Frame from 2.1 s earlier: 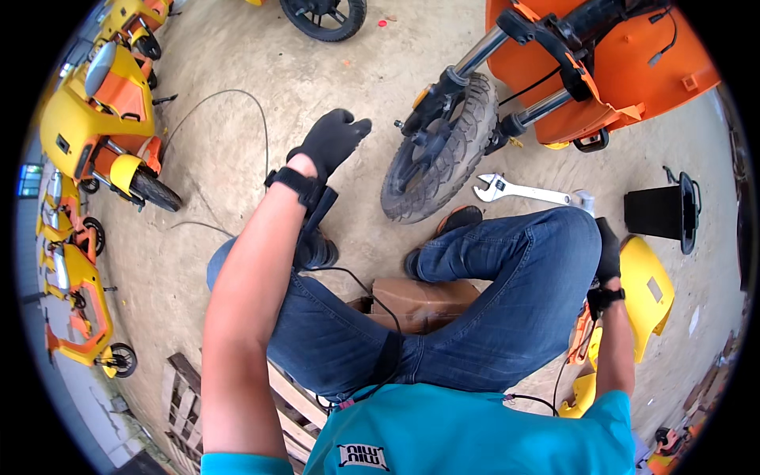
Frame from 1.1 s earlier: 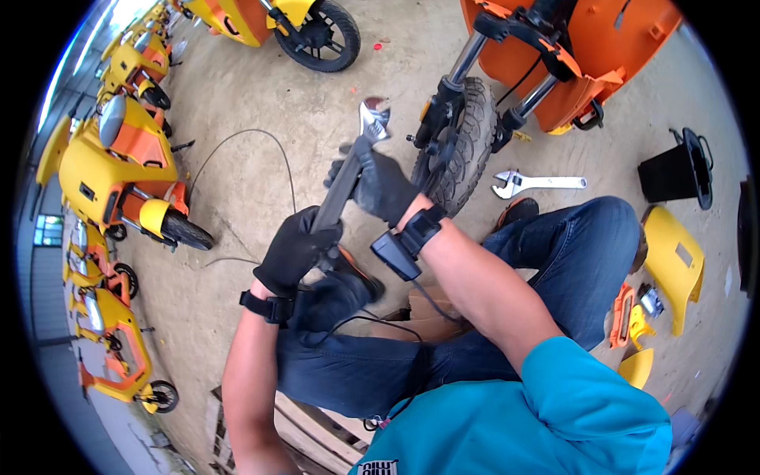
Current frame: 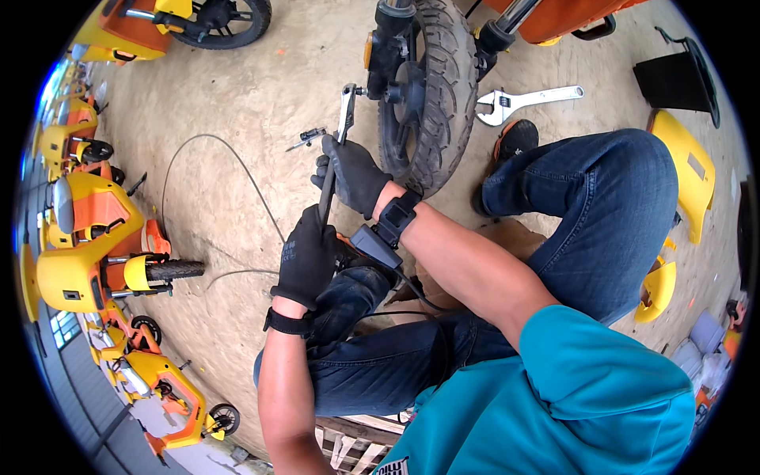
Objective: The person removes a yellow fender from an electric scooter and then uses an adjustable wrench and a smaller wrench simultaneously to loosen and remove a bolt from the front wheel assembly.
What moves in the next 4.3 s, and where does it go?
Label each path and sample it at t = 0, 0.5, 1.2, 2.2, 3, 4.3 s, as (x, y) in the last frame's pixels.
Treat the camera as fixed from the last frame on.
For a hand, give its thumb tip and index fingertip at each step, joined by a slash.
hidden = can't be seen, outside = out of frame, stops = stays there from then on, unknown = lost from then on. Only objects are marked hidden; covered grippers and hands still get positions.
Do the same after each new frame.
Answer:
large adjustable wrench with dark handle: (334, 166) (334, 163) (345, 160) (341, 162) (323, 73) (341, 44)
front axle bolt with nut: (360, 90) (360, 90) (361, 92) (361, 91) (364, 90) (363, 124)
left hand: (329, 230)/(326, 215) (325, 230)/(323, 215) (347, 230)/(340, 216) (346, 233)/(337, 215) (291, 45)/(290, 36) outside/(340, 7)
right hand: (324, 135)/(322, 150) (327, 133)/(321, 148) (337, 146)/(333, 154) (342, 127)/(329, 145) (339, 204)/(348, 201) (610, 145)/(585, 112)

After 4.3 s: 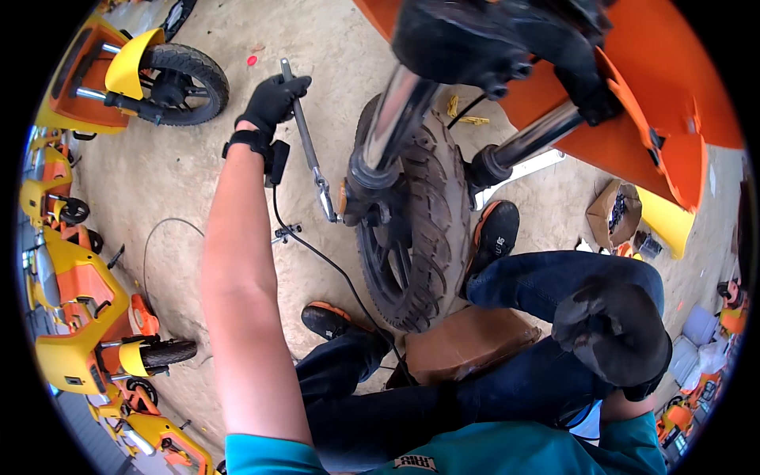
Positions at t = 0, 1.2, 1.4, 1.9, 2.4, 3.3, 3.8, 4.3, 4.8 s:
large adjustable wrench with dark handle: (306, 140) (316, 211) (313, 219) (309, 244) (284, 288) (290, 222) (293, 198) (300, 237) (288, 285)
front axle bolt with nut: (338, 217) (349, 210) (345, 206) (327, 198) (331, 214) (327, 221) (326, 223) (326, 203) (327, 211)
left hand: (308, 79)/(301, 92) (304, 195)/(305, 207) (296, 210)/(301, 215) (303, 271)/(308, 271) (271, 325)/(249, 315) (255, 118)/(258, 105) (276, 160)/(277, 171) (278, 245)/(287, 244) (269, 316)/(254, 312)
right hand: (594, 334)/(577, 316) (576, 347)/(564, 314) (581, 342)/(576, 308) (592, 344)/(588, 319) (610, 346)/(608, 326) (599, 334)/(595, 302) (569, 336)/(563, 302) (575, 344)/(573, 315) (588, 365)/(586, 344)

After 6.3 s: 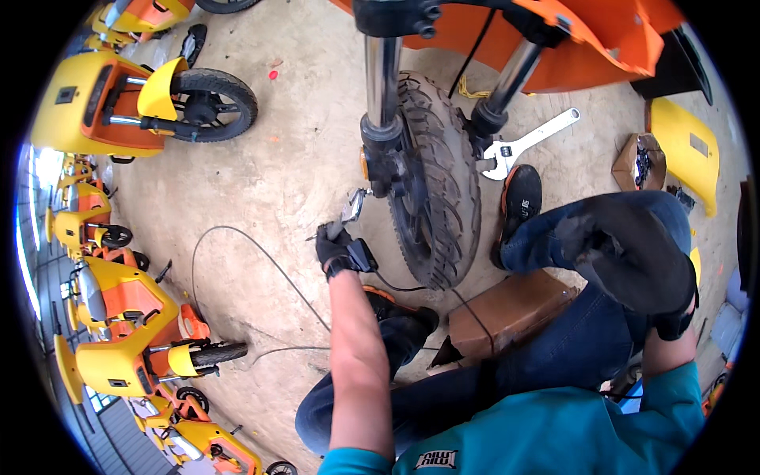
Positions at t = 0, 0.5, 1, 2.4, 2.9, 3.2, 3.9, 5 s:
large adjustable wrench with dark handle: (341, 222) (306, 250) (287, 158) (280, 206) (323, 156) (328, 193) (324, 260) (356, 332)
front axle bolt with nut: (367, 191) (381, 198) (356, 192) (372, 202) (361, 199) (366, 200) stops
left hand: (321, 227)/(329, 225) (295, 261)/(263, 265) (260, 118)/(264, 117) (257, 195)/(256, 179) (316, 113)/(316, 120) (314, 167)/(321, 176) (300, 266)/(303, 264) (236, 321)/(259, 333)
right hand: (588, 263)/(576, 230) (604, 293)/(594, 275) (593, 272)/(584, 249) (580, 302)/(568, 277) (572, 273)/(562, 241) (560, 278)/(552, 243) (587, 293)/(575, 266) (523, 336)/(501, 316)

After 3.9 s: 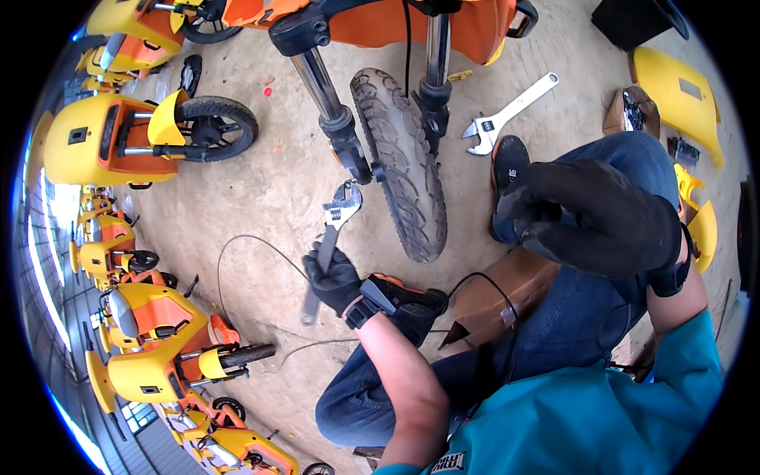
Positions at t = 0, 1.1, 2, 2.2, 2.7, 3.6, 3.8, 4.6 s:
large adjustable wrench with dark handle: (327, 249) (319, 287) (292, 224) (273, 228) (247, 245) (277, 301) (278, 286) (277, 255)
small silver wrench: hidden hidden hidden hidden hidden hidden (622, 117) (539, 90)
left hand: (305, 257)/(308, 255) (221, 276)/(236, 283) (249, 264)/(230, 228) (271, 253)/(222, 234) (251, 256)/(213, 247) (284, 306)/(255, 295) (285, 294)/(256, 279) (268, 237)/(280, 235)
right hand: (542, 235)/(521, 208) (475, 285)/(450, 266) (628, 94)/(605, 82) (689, 64)/(670, 45) (644, 126)/(642, 124) (619, 126)/(622, 112) (623, 117)/(625, 114) (540, 76)/(526, 81)

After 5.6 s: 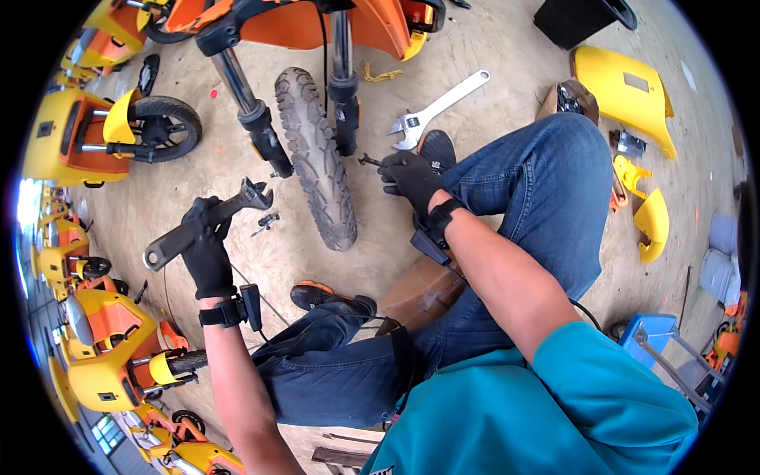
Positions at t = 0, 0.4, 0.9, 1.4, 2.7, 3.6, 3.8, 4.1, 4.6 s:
large adjustable wrench with dark handle: (211, 218) (206, 219) (209, 220) (210, 210) (217, 197) (216, 173) (218, 159) (229, 144) (233, 138)
small silver wrench: (382, 164) (378, 159) (382, 138) (383, 138) (377, 144) stops
left hand: (205, 211)/(208, 200) (190, 210)/(199, 201) (194, 209)/(204, 200) (210, 195)/(219, 189) (230, 175)/(232, 174) (226, 154)/(232, 158) (226, 139)/(229, 144) (235, 126)/(238, 137) (234, 119)/(239, 133)
right hand: (387, 165)/(384, 162) (383, 164)/(378, 155) (370, 145)/(371, 145) (371, 151)/(374, 150) (378, 170)/(377, 164) (378, 168)/(379, 163) (379, 165)/(380, 163) (368, 155)/(379, 162) (373, 165)/(378, 166)

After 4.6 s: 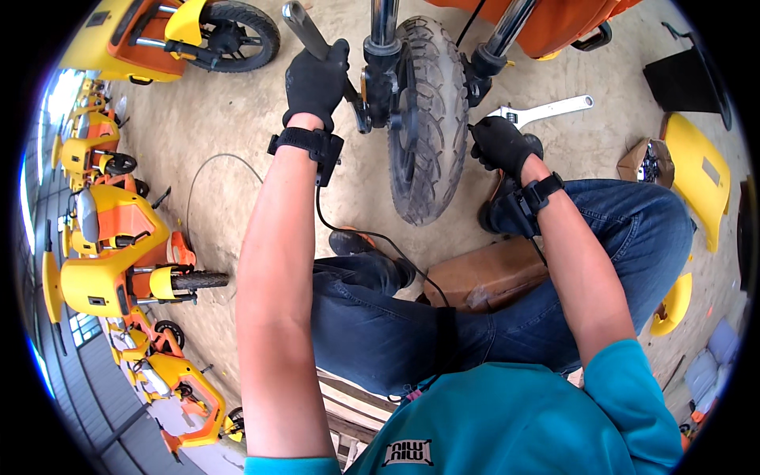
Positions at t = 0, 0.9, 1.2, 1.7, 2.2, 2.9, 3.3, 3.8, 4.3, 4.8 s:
large adjustable wrench with dark handle: (335, 65) (357, 68) (355, 73) (360, 78) (361, 81) (362, 101) (368, 114) (369, 121) (365, 111) (317, 138)
front axle bolt with nut: (367, 122) (371, 127) (375, 130) (379, 129) (378, 128) (385, 140) (389, 141) (386, 141) (379, 135) (367, 120)
left hand: (345, 45)/(342, 63) (360, 32)/(360, 47) (362, 33)/(358, 51) (366, 33)/(361, 53) (367, 31)/(363, 54) (351, 58)/(355, 56) (362, 83)/(365, 82) (360, 96)/(366, 95) (359, 103)/(361, 93) (320, 144)/(307, 143)
right hand: (470, 146)/(474, 149) (485, 132)/(488, 137) (486, 142)/(487, 141) (484, 186)/(484, 174) unknown

